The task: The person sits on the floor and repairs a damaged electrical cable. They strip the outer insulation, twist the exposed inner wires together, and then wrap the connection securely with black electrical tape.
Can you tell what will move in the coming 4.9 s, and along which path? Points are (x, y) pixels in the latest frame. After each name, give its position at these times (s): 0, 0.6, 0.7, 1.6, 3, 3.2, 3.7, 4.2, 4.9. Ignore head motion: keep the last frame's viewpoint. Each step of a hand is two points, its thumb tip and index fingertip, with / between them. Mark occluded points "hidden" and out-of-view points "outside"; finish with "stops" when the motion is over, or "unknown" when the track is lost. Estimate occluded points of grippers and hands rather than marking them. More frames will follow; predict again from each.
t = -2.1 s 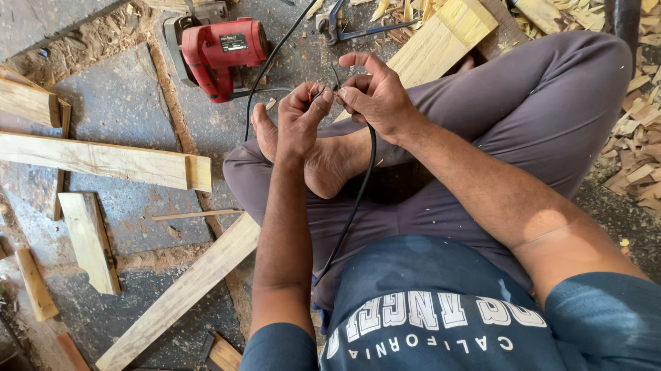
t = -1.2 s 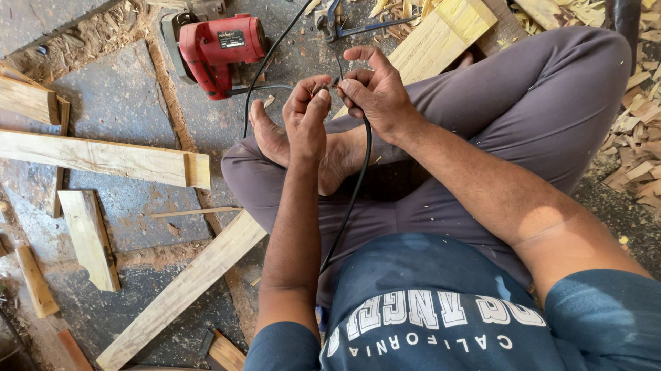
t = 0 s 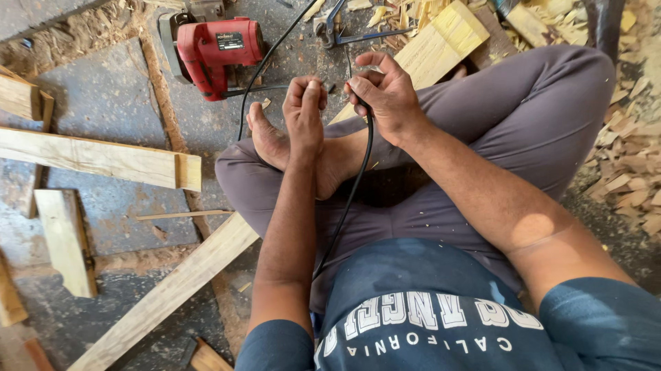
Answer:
black electrical cable: (360, 177) (401, 152) (412, 150) (401, 156) (409, 156) (410, 156) (412, 156) (413, 163) (396, 159)
left hand: (313, 80)/(320, 80) (348, 65)/(353, 59) (350, 64)/(356, 59) (346, 72)/(347, 77) (357, 75)/(349, 63) (352, 70)/(354, 66) (349, 68)/(350, 73) (350, 76)/(350, 80) (342, 82)/(347, 86)
right hand: (354, 79)/(357, 61) (391, 29)/(403, 5) (396, 22)/outside (363, 55)/(371, 45) (369, 60)/(367, 43) (367, 63)/(365, 46) (363, 69)/(357, 39) (363, 52)/(359, 58) (370, 71)/(367, 62)

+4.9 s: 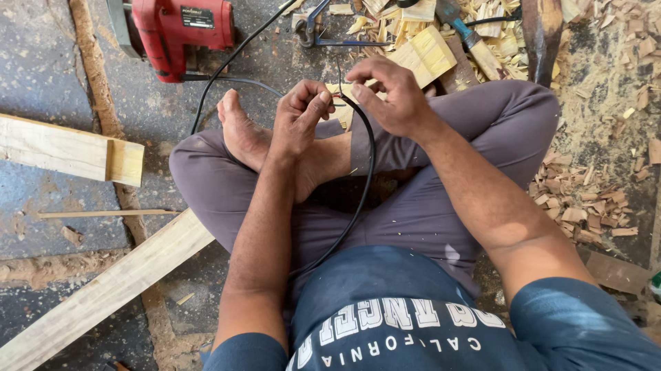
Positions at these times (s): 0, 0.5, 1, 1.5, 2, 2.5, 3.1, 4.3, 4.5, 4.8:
black electrical cable: (370, 173) (369, 182) (370, 184) (373, 180) (375, 180) (379, 172) (383, 174) (388, 172) (391, 176) (393, 171)
left hand: (325, 93)/(329, 98) (329, 91)/(332, 94) (334, 89)/(335, 90) (333, 90)/(337, 95) (344, 97)/(347, 100) (352, 92)/(349, 91) (356, 83)/(357, 88) (364, 89)/(360, 87) stops
right hand: (354, 88)/(352, 79) (340, 107)/(344, 102) (340, 110)/(346, 106) (352, 106)/(346, 68) (348, 104)/(347, 91) (354, 93)/(360, 84) (367, 94)/(369, 84) (382, 85)/(371, 77) (383, 90)/(392, 84) (386, 86)/(395, 89)

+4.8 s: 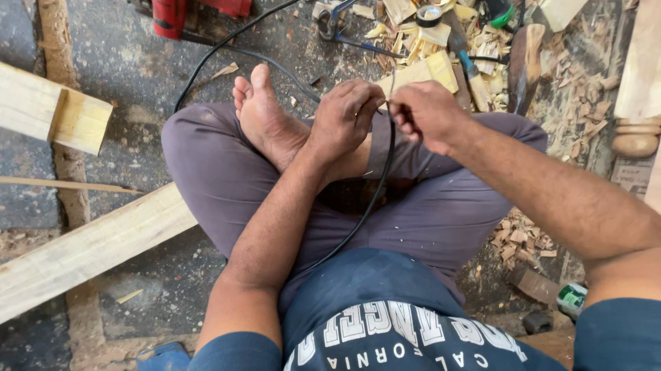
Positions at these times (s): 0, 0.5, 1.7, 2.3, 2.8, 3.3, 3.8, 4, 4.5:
black electrical cable: (385, 178) (382, 178) (382, 176) (372, 178) (372, 176) (359, 181) (356, 186) stops
gray power tool cord: (281, 66) (276, 65) (277, 63) (269, 58) (273, 62) (269, 61) (261, 64) (260, 61) (270, 65)
left hand: (379, 96)/(378, 93) (376, 96)/(373, 92) (377, 93)/(375, 90) (372, 90)/(368, 88) (370, 92)/(365, 91) (350, 86)/(356, 68) (342, 96)/(344, 67) (340, 97)/(343, 73) (322, 112)/(330, 79)
right hand: (389, 98)/(395, 102) (392, 95)/(397, 91) (398, 95)/(401, 79) (388, 83)/(389, 92) (387, 91)/(400, 95) (371, 99)/(365, 96) (359, 91)/(357, 96) (351, 100)/(353, 102) (340, 107)/(342, 107)

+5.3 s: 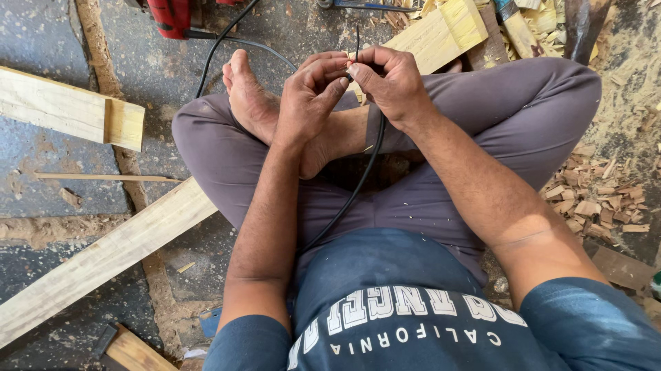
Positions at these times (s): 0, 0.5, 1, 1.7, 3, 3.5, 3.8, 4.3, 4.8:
black electrical cable: (370, 167) (367, 166) (364, 171) (362, 172) (353, 188) (344, 189) (343, 192) (350, 198) (347, 202)
gray power tool cord: (264, 46) (264, 43) (270, 43) (270, 43) (272, 54) (278, 53) (278, 58) (282, 63) (296, 70)
left hand: (347, 79)/(349, 58) (340, 70)/(339, 66) (342, 69)/(339, 64) (331, 71)/(335, 74) (322, 93)/(317, 97) (312, 94)/(307, 98) (309, 101)/(304, 100) (309, 112)/(319, 98) (313, 120)/(309, 115)
right hand: (352, 69)/(348, 70) (347, 73)/(347, 72) (339, 76)/(347, 77) (340, 79)/(342, 76) (336, 88)/(333, 93) (331, 94)/(329, 97) (328, 99)/(327, 103) (330, 100)/(327, 106) (321, 121)/(324, 121)

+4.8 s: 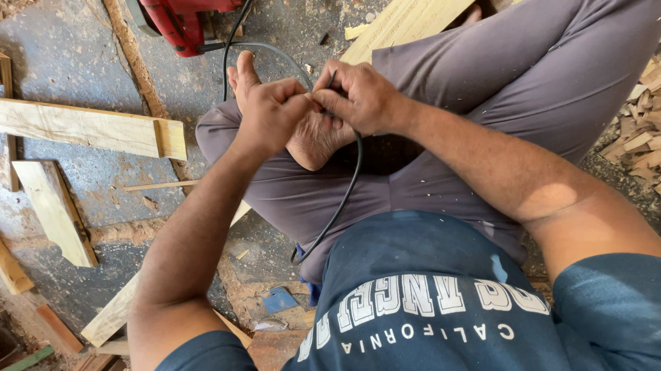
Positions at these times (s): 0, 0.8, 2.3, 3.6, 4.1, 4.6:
black electrical cable: (355, 175) (359, 178) (365, 185) (359, 189) (359, 191) (365, 197)
gray power tool cord: (283, 54) (279, 59) (284, 68) (289, 64) (285, 64) (292, 71)
left hand: (311, 99)/(307, 95) (312, 115)/(309, 114) (316, 120)/(317, 106) (313, 120)/(303, 124) (310, 126)/(326, 115) (307, 144)/(320, 133)
right hand: (317, 99)/(321, 98) (321, 105)/(325, 104) (323, 106)/(328, 108) (325, 127)/(314, 76) (330, 132)/(316, 68) (331, 144)/(310, 87)

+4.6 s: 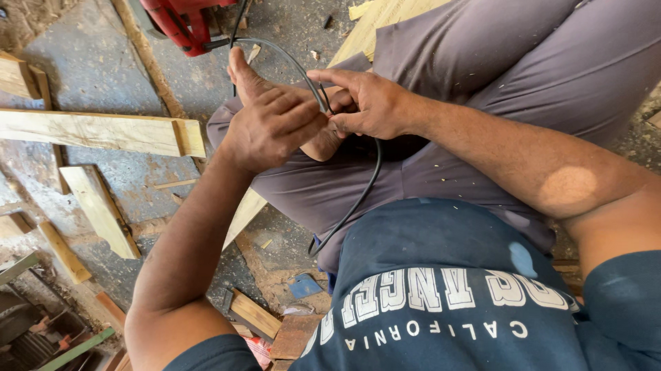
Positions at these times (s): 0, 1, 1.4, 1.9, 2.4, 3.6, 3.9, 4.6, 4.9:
black electrical cable: (373, 179) (373, 182) (373, 181) (372, 183) (370, 180) (372, 179) (376, 159) (372, 168) (372, 169)
gray power tool cord: (289, 57) (295, 51) (295, 53) (297, 47) (290, 52) (267, 34) (267, 31) (276, 43) (280, 45)
left hand: (310, 130)/(322, 117) (323, 119)/(320, 124) (313, 135)/(318, 113) (323, 129)/(324, 133) (313, 135)/(319, 113) (326, 131)/(324, 113) (348, 94)/(353, 108) (327, 117)/(329, 98) (343, 116)/(324, 108)
right hand: (335, 128)/(310, 71) (326, 133)/(301, 91) (330, 127)/(306, 68) (328, 136)/(300, 103) (333, 131)/(305, 74) (340, 122)/(316, 71) (346, 108)/(318, 63) (344, 113)/(319, 47) (344, 114)/(318, 51)

